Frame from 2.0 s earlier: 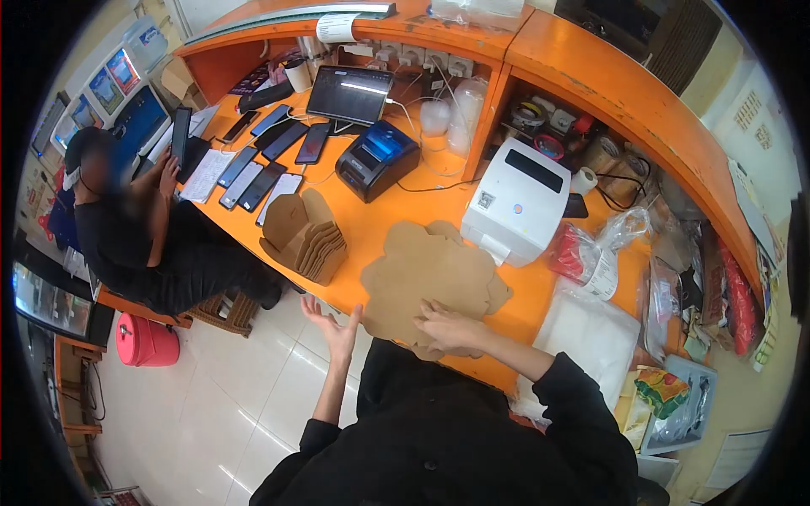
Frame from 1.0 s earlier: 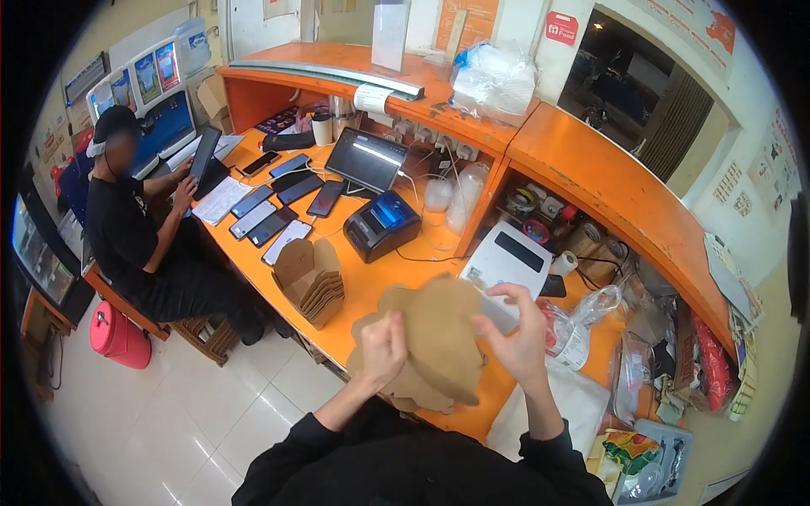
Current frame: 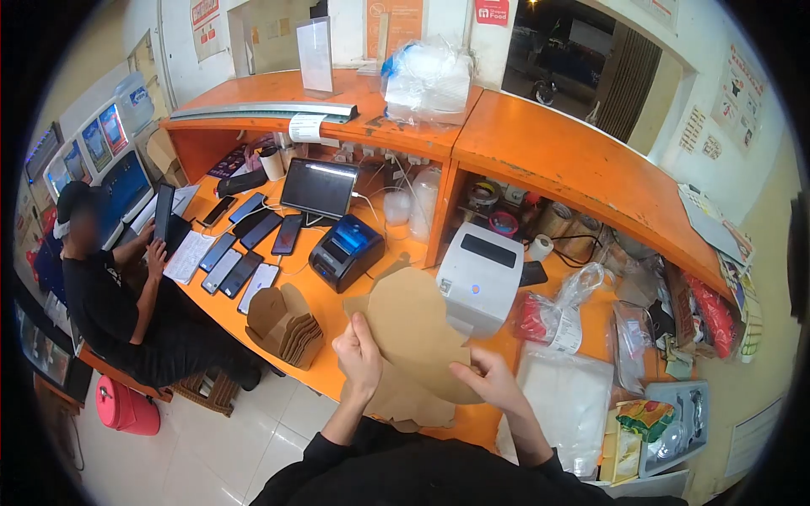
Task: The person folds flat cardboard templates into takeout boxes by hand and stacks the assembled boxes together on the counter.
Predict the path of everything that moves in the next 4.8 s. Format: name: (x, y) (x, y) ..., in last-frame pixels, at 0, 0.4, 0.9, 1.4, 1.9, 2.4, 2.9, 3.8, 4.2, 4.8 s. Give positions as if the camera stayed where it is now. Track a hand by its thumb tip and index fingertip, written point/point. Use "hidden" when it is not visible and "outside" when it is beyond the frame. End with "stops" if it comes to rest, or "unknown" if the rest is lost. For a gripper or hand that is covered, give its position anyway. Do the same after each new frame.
brown cardboard takeout box template: (413, 334) (414, 361) (416, 328) (418, 339) (447, 359) (441, 338) (426, 390) (431, 398) (424, 348) (411, 350)
left hand: (370, 321)/(372, 315) (445, 368)/(452, 337) (377, 328)/(386, 341) (434, 346)/(394, 303) (455, 363)/(462, 335) (437, 342)/(404, 290) (432, 392)/(427, 377) (435, 400)/(436, 383) (398, 338)/(417, 331) (412, 370)/(418, 362)
right hand: (452, 368)/(458, 358) (451, 355)/(450, 354) (460, 358)/(472, 343) (465, 343)/(462, 342) (462, 346)/(461, 343) (489, 329)/(497, 317) (453, 387)/(441, 369) (459, 388)/(450, 376) (440, 387)/(425, 370) (457, 379)/(466, 372)

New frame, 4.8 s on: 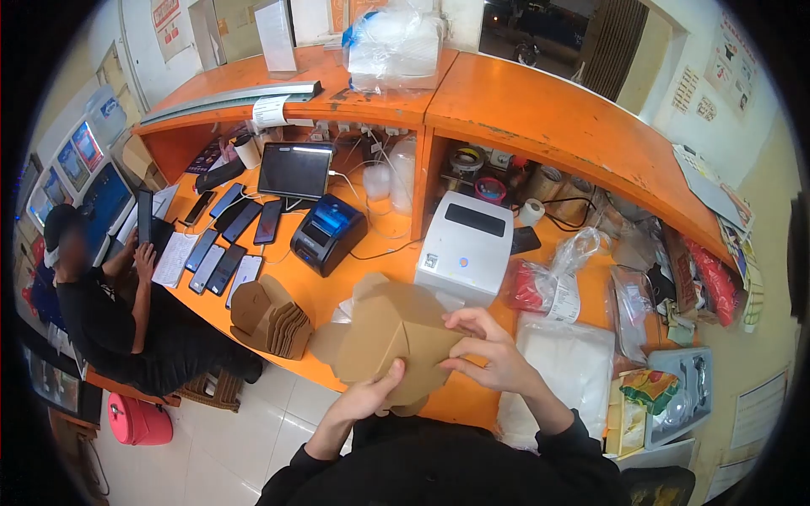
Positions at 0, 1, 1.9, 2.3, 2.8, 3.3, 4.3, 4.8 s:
brown cardboard takeout box template: (395, 338) (394, 325) (376, 339) (382, 341) (387, 379) (404, 401) (416, 411) (378, 363)
left hand: (397, 359)/(405, 349) (400, 379)/(414, 354) (392, 370)/(400, 355) (392, 363)/(400, 350) (401, 391)/(411, 374) (382, 403)/(403, 388) (418, 416)/(425, 399) (436, 417)/(438, 386)
right hand: (445, 368)/(455, 360) (444, 356)/(436, 300) (423, 367)/(434, 362) (429, 360)/(441, 361) (417, 405)/(407, 352) (437, 389)/(427, 373) (437, 399)/(422, 363) (388, 361)/(383, 359)

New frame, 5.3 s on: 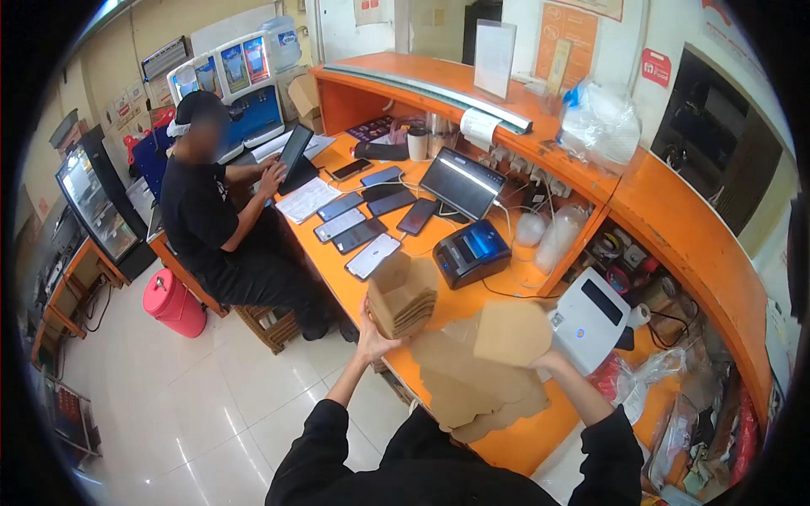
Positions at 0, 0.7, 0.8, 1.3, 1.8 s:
brown cardboard takeout box template: (511, 334) (538, 340) (552, 343) (545, 364) (392, 281)
stack of nested cardboard boxes: (401, 296) (472, 323) (479, 323) (498, 347) (389, 303)
left hand: (406, 338)/(367, 296) (434, 351)/(437, 317) (437, 351)/(440, 318) (451, 375)/(471, 343) (396, 344)/(354, 303)
right hand: (497, 353)/(493, 317) (519, 403)/(508, 344) (527, 413)/(521, 345) (503, 408)/(486, 356) (466, 400)/(450, 357)

